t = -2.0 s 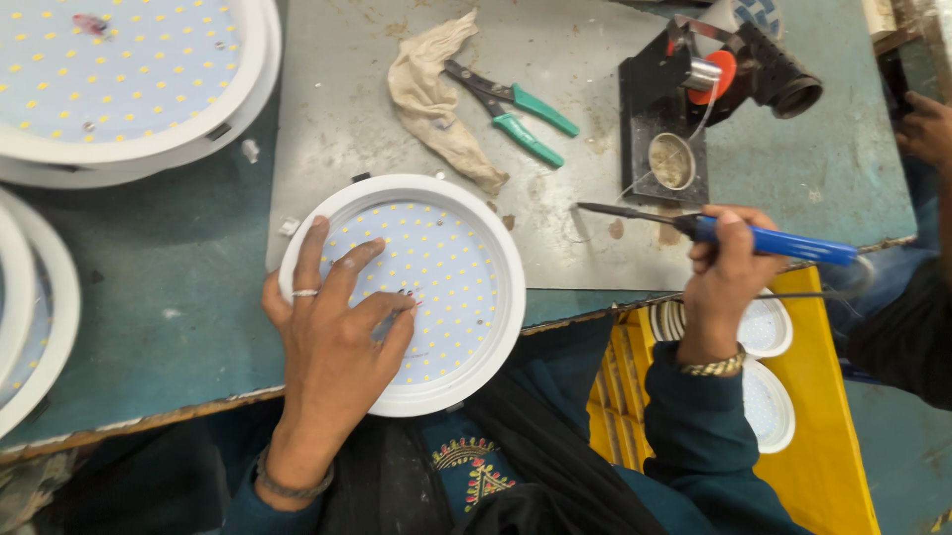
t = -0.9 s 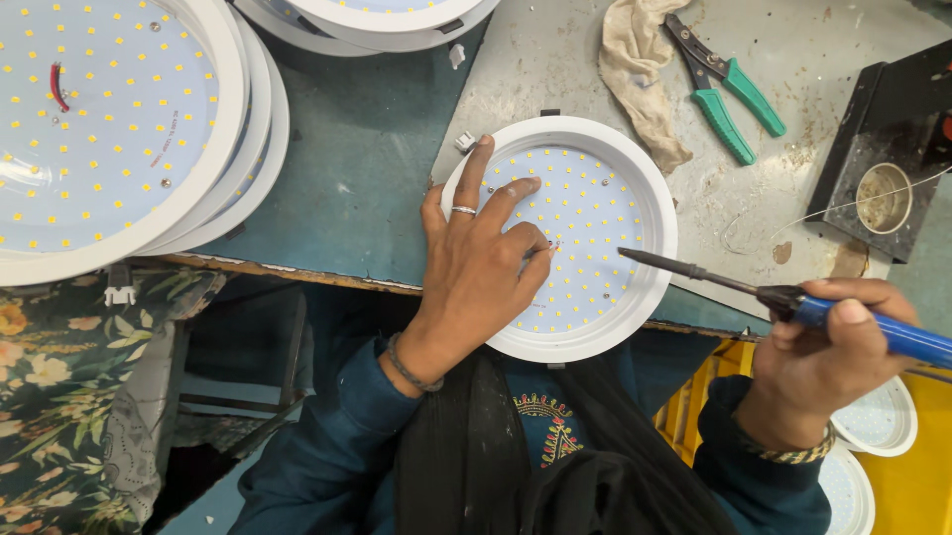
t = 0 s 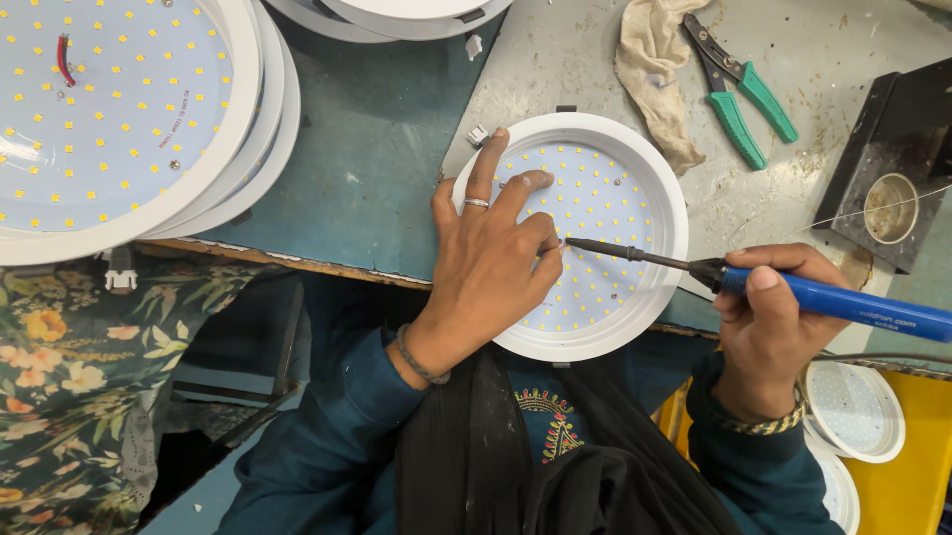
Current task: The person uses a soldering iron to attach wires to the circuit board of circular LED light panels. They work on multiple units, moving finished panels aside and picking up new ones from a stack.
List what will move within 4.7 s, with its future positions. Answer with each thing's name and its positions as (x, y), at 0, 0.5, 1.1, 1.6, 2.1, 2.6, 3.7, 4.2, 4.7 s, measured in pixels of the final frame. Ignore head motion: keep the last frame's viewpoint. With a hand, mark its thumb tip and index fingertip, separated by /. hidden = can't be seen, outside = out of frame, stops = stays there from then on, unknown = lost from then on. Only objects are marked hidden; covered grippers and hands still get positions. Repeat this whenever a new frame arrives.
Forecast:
blue soldering iron: (744, 281) (745, 286) (749, 304) (749, 307) (735, 311) (746, 309) (782, 196) (795, 154) (797, 232)
round white LED panel: (570, 238) (570, 238) (570, 238) (570, 238) (570, 238) (570, 238) outside outside outside
left hand: (552, 249)/(539, 251) (549, 247)/(537, 250) (551, 249)/(539, 253) (551, 248)/(540, 253) (550, 246)/(538, 250) (550, 246)/(538, 252) (257, 34)/outside outside outside
right hand: (764, 269)/(741, 269) (769, 276)/(751, 276) (767, 296)/(753, 287) (767, 303)/(757, 286) (749, 305)/(744, 290) (763, 303)/(751, 290) (863, 269)/(831, 265) (824, 248)/(799, 261) (818, 282)/(794, 306)

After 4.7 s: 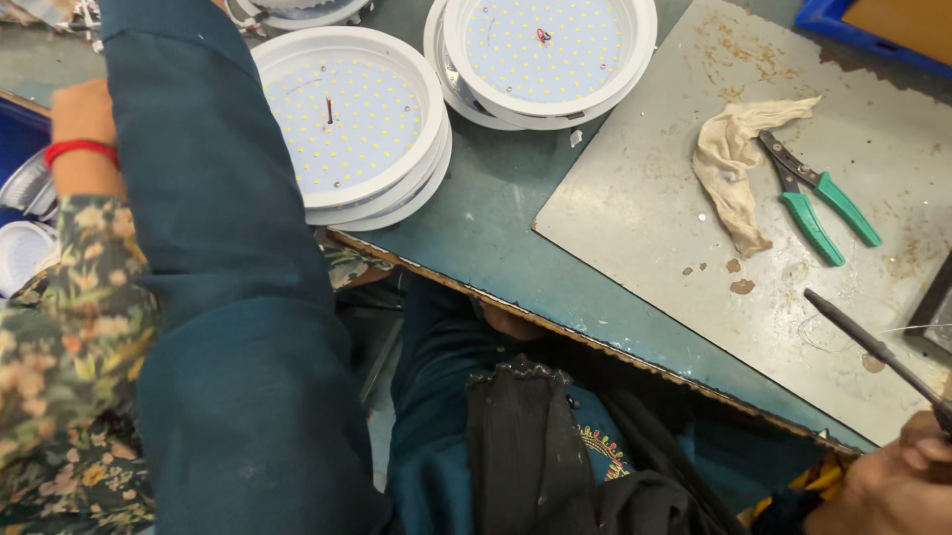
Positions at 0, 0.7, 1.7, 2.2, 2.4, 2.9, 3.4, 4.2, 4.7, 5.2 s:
blue soldering iron: (900, 369) (850, 369) (638, 281) (873, 308) (877, 344) outside (895, 487) (860, 439) (902, 494) (889, 440)
round white LED panel: (333, 114) (307, 99) (487, 317) (693, 315) (707, 321) (744, 284) (723, 320) (738, 314) (736, 318) (737, 305)
round white LED panel: (342, 137) (328, 123) (477, 284) (647, 289) (657, 291) (708, 260) (752, 252) stops
round white LED panel: (353, 153) (338, 144) hidden hidden hidden hidden (807, 271) hidden hidden hidden
left hand: (146, 74)/(132, 96) (278, 67)/(294, 55) (384, 309)/(374, 236) (575, 307)/(548, 230) (585, 294)/(574, 220) (695, 171)/(717, 146) (721, 319)/(757, 299) (729, 315)/(741, 305) (739, 302)/(731, 299) (738, 295)/(739, 286)
right hand: (937, 427)/(912, 451) (898, 401)/(867, 389) (603, 375)/(654, 251) (858, 360)/(884, 281) (857, 390)/(884, 318) (875, 390)/outside (683, 430)/(791, 481) (687, 410)/(814, 472) (695, 425)/(827, 510) (694, 408)/(829, 489)

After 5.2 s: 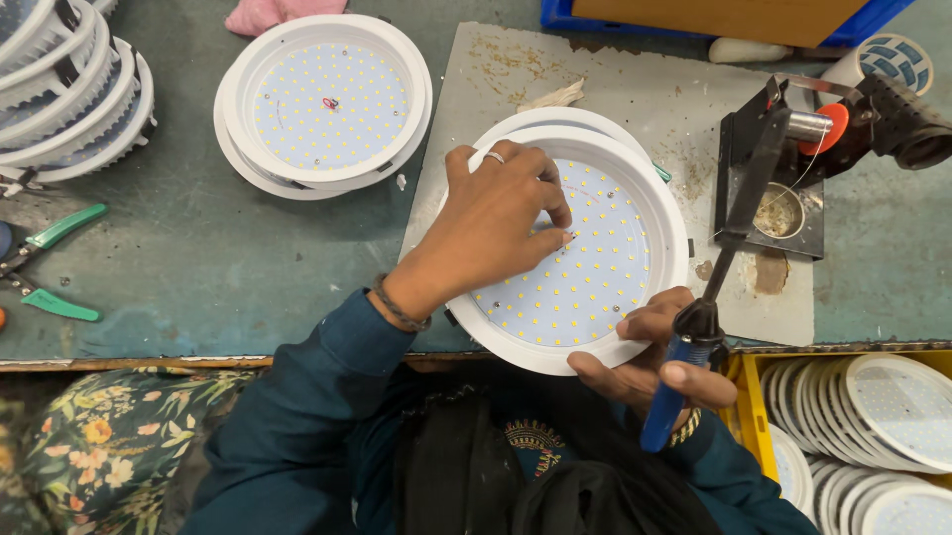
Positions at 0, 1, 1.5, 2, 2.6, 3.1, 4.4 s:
blue soldering iron: (704, 305) (702, 301) (703, 306) (703, 304) (711, 292) (801, 310) (728, 307)
round white LED panel: (562, 250) (559, 244) (563, 246) (565, 245) (562, 253) (547, 248) (539, 247)
left hand: (559, 241)/(558, 233) (557, 257)/(562, 252) (556, 256)/(551, 254) (550, 257)/(548, 257) (546, 260)/(545, 264) (537, 257)/(533, 262) (529, 249)/(535, 256)
right hand: (571, 352)/(678, 367) (574, 350)/(671, 355) (577, 356)/(671, 366) (582, 352)/(673, 356) (640, 353)/(706, 332) (866, 316)/(836, 302) (750, 295)/(787, 278)

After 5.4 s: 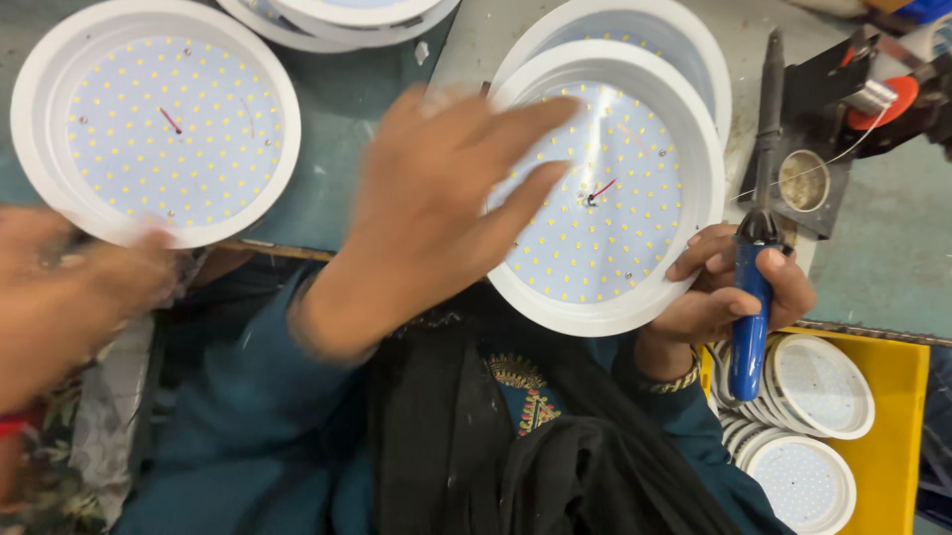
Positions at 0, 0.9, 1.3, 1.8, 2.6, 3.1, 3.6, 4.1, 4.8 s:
blue soldering iron: (760, 238) (756, 117) (744, 192) (758, 210) (751, 220) (751, 218) (747, 227) (810, 253) (774, 263)
round white LED panel: (595, 189) (604, 90) (607, 158) (627, 160) (635, 166) (636, 167) (631, 171) (630, 170) (606, 165)
right hand: (748, 317)/(785, 256) (746, 198)/(784, 130) (709, 258)/(728, 214) (726, 281)/(745, 239) (730, 287)/(740, 254) (732, 285)/(739, 254) (729, 299)/(746, 258) (823, 327)/(855, 259) (812, 260)/(805, 250)

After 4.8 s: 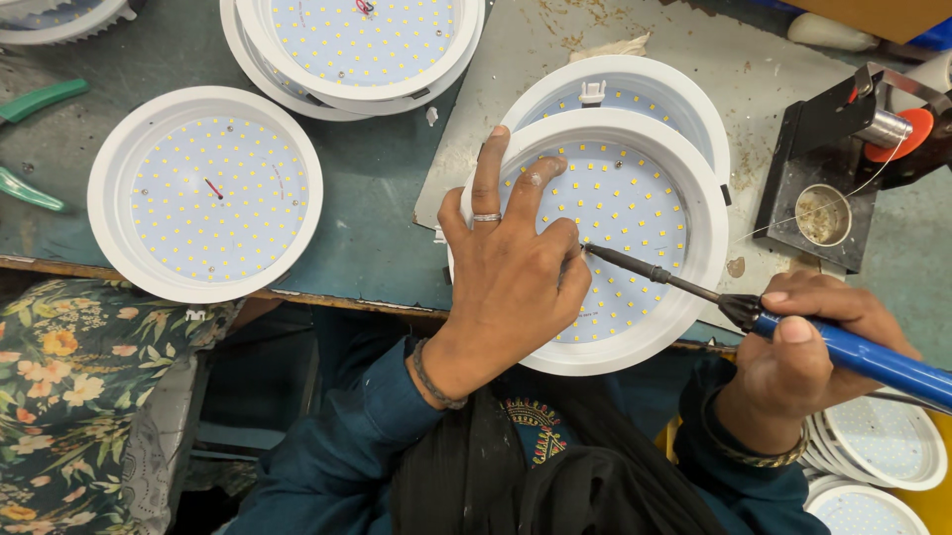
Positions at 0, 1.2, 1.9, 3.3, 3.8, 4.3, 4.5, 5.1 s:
blue soldering iron: (766, 322) (783, 327) (785, 330) (723, 228) (752, 239) (734, 254) stops
round white LED panel: (589, 241) (586, 242) (583, 241) hidden outside stops
round white LED panel: (613, 169) (613, 169) (613, 169) (572, 253) (584, 257) (591, 256) stops
right hand: (799, 320)/(797, 309) (816, 323)/(822, 314) (828, 332)/(864, 314) (667, 267)/(720, 231) (670, 269)/(748, 244) (660, 274)/(735, 248) (663, 276)/(734, 252) (661, 276)/(735, 258)

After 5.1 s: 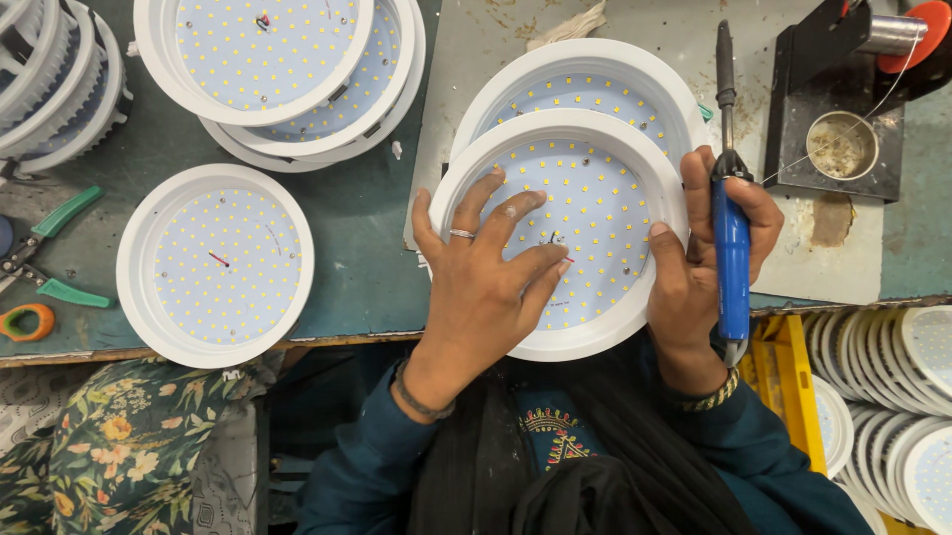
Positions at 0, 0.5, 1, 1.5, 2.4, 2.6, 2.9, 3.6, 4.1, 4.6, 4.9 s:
blue soldering iron: (730, 190) (726, 196) (732, 209) (748, 236) (752, 342) (758, 336) (746, 328) (741, 334) (736, 328) (728, 326) (753, 326)
round white LED panel: (558, 235) (556, 236) (557, 235) (555, 237) (529, 239) (526, 240) stops
left hand: (560, 271)/(560, 265) (551, 262)/(542, 260) (548, 263)/(538, 266) (543, 261)/(527, 273) (524, 260)/(508, 267) stops
right hand: (654, 230)/(725, 196) (656, 234)/(724, 202) (660, 243)/(727, 222) (689, 262)/(756, 243) (749, 337)/(743, 309) (762, 332)/(755, 304) (747, 325)/(747, 300) (742, 327)/(753, 297) (734, 323)/(733, 294) (730, 324)/(746, 293) (756, 318)/(764, 294)

